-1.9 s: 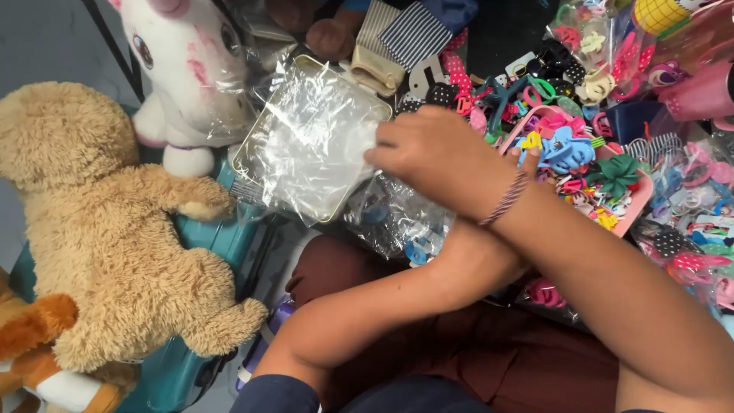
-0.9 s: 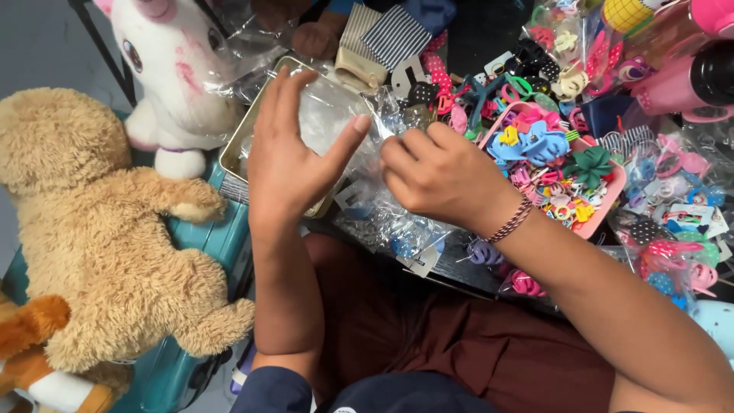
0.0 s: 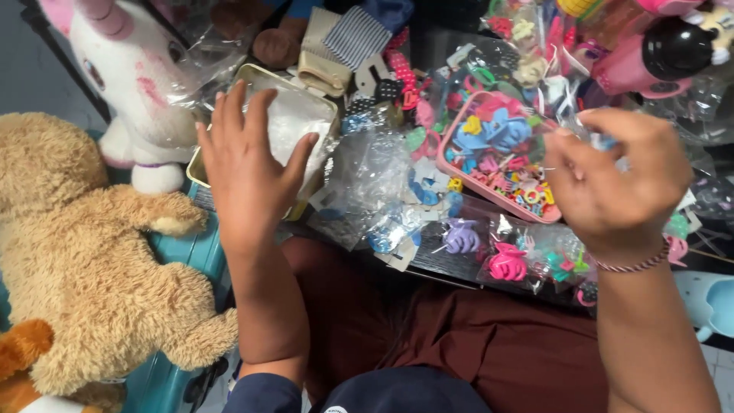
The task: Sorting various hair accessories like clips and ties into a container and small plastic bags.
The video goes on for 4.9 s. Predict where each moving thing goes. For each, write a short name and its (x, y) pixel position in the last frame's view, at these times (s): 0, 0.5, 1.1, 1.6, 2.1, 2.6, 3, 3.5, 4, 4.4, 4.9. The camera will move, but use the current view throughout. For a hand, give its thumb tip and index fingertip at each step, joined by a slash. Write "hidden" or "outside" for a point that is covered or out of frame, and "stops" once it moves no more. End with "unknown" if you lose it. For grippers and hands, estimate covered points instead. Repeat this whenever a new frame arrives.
clear plastic bag: (530, 120) (590, 158) (539, 221) (535, 186) (529, 185) (547, 177) (540, 158) (430, 80) (428, 90) (443, 94) (463, 113)
large light blue claw clip: (508, 130) (508, 130) (508, 130) (508, 130) (508, 130) (508, 130) (508, 130) (505, 129) (548, 132) (508, 134) (582, 118)
left hand: (313, 133)/(273, 95) (600, 237)/(596, 142) (538, 227)/(521, 222) (498, 161)/(492, 146) (489, 142)/(494, 144) (491, 154)/(481, 120) (509, 176)/(500, 105) (413, 95)/(406, 93) (408, 91)/(409, 99) (405, 96)/(406, 106) (446, 114)/(445, 125)
right hand: (551, 129)/(559, 141) (578, 226)/(564, 202) (565, 209)/(567, 195) (594, 164)/(587, 168) (582, 175)/(579, 184) (648, 180)/(602, 185) (615, 177)/(598, 149) (525, 143)/(528, 109) (551, 140)/(580, 126) (497, 155)/(495, 139) (583, 121)/(590, 99)

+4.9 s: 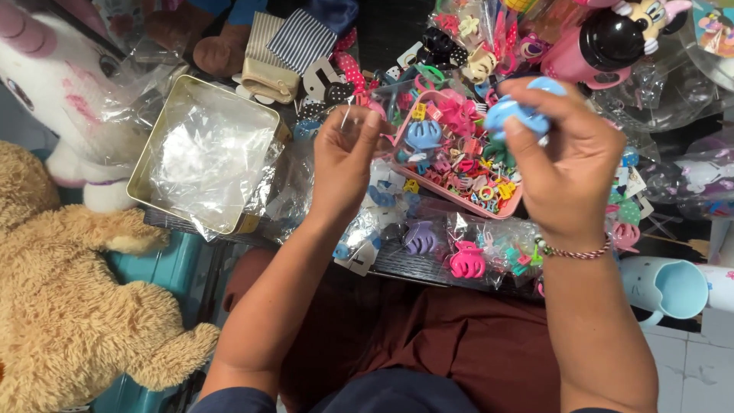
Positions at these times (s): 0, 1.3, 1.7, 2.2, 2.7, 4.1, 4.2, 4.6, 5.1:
clear plastic bag: (396, 115) (426, 128) (431, 146) (422, 161) (434, 182) (484, 243) (484, 243) (475, 238) (475, 236)
large light blue claw clip: (518, 112) (416, 136) (408, 163) (399, 170) (425, 189) (479, 252) (476, 254) (464, 249) (456, 238)
left hand: (377, 116)/(380, 127) (402, 141)/(395, 110) (435, 182)/(430, 124) (426, 173)/(425, 136) (430, 180)/(427, 127) (459, 192)/(471, 191) (456, 191)/(463, 196) (454, 198)/(448, 211) (489, 234)/(495, 214)
right hand: (506, 118)/(510, 95) (457, 152)/(451, 115) (456, 160)/(437, 161) (484, 172)/(476, 154) (479, 176)/(476, 177) (539, 218)/(539, 210) (545, 220)/(538, 219) (551, 230)/(523, 226) (491, 239)/(496, 242)

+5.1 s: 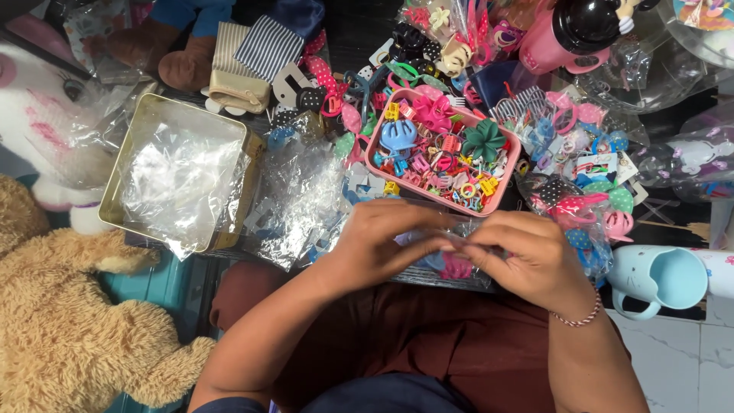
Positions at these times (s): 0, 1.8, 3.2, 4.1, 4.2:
clear plastic bag: (442, 244) (353, 21) (363, 24) stops
large light blue claw clip: (422, 248) (348, 15) (357, 16) stops
clear plastic bag: hidden hidden (397, 182) (403, 167) (397, 164)
left hand: (455, 242)/(458, 221) (422, 324)/(425, 303) (387, 207)/(371, 127) (368, 142)/(366, 142) (365, 141)/(363, 142)
right hand: (461, 245)/(467, 248) outside (437, 198)/(437, 191) (449, 200)/(451, 203) (452, 202)/(454, 207)

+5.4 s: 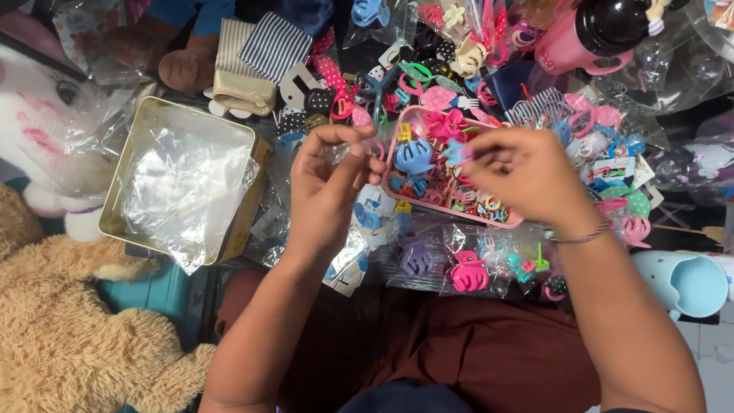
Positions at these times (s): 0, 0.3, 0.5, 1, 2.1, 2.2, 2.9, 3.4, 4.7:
light blue claw clip: (413, 156) (413, 156) (413, 156) (413, 156) (409, 151) (419, 153) (440, 182) stops
clear plastic bag: (365, 147) (370, 147) (371, 150) (376, 167) (346, 115) (346, 114) (361, 127) (346, 121) (361, 122)
small pink claw clip: (466, 154) (471, 168) (474, 154) (501, 171) hidden hidden hidden (441, 136) hidden
left hand: (359, 144)/(360, 136) (369, 158)/(363, 145) (349, 158)/(366, 147) (348, 157)/(387, 155) (362, 141)/(366, 143) (360, 140)/(364, 141) (366, 145)/(355, 139) (368, 144)/(342, 132) (385, 134)/(377, 139)
right hand: (471, 173)/(464, 147) (474, 178)/(469, 162) (478, 166)/(465, 151) (460, 175)/(456, 176) (420, 169)/(420, 158) (434, 166)/(441, 166) (431, 157)/(421, 139) (431, 154)/(423, 130) (474, 161)/(473, 161)

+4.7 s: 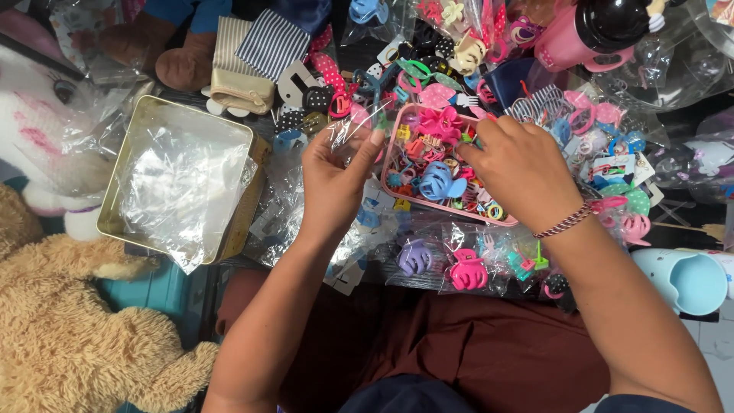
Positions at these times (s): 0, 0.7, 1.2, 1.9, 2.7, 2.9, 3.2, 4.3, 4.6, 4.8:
clear plastic bag: (361, 120) (362, 115) (426, 163) (437, 174) (379, 111) (384, 110) (384, 113) (478, 202) (467, 196) (462, 187)
small coral claw clip: hidden (438, 146) (485, 152) (467, 179) (376, 137) (382, 138) (384, 140) (476, 208) (451, 198) (441, 189)
left hand: (386, 133)/(377, 138) (380, 135)/(377, 138) (428, 180)/(410, 178) (451, 192)/(431, 179) (363, 130)/(368, 112) (367, 134)/(368, 115) (374, 133)/(372, 115) (476, 216)/(469, 171) (464, 212)/(458, 176) (460, 201)/(452, 170)
right hand: (475, 159)/(473, 160) (432, 157)/(439, 144) (495, 151)/(500, 147) (475, 184)/(485, 185) (455, 154)/(450, 143) (424, 159)/(439, 154) (418, 152)/(418, 144) (478, 211)/(500, 199) (512, 195)/(474, 193) (594, 224)/(507, 187)

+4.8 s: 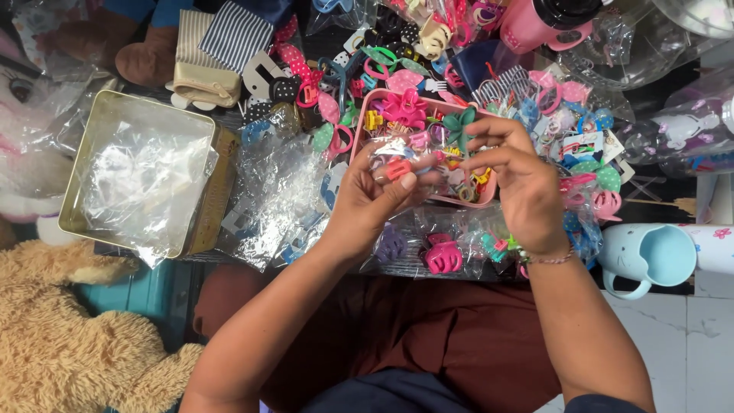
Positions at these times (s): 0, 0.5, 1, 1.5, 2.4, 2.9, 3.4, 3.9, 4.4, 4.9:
clear plastic bag: (415, 164) (436, 181) (436, 187) (435, 190) (436, 190) (433, 191) (436, 205) (435, 210) (414, 204) (575, 149)
small coral claw clip: (397, 169) (430, 186) (433, 189) (431, 191) (434, 192) (431, 190) (436, 206) (426, 204) (417, 203) (572, 149)
left hand: (415, 179)/(409, 149) (434, 192)/(426, 151) (427, 181)/(428, 175) (416, 176)/(419, 174) (421, 188)/(427, 179) (412, 177)/(414, 181) (436, 198)/(429, 175) (434, 200)/(435, 200) (333, 139)/(356, 150) (387, 163)/(388, 171)
right hand: (537, 190)/(461, 163) (469, 188)/(475, 160) (459, 179)/(483, 135) (450, 189)/(489, 147) (452, 185)/(451, 172) (449, 179)/(446, 171) (450, 188)/(448, 188) (439, 201)/(433, 194) (433, 192)/(430, 193) (601, 145)/(614, 154)

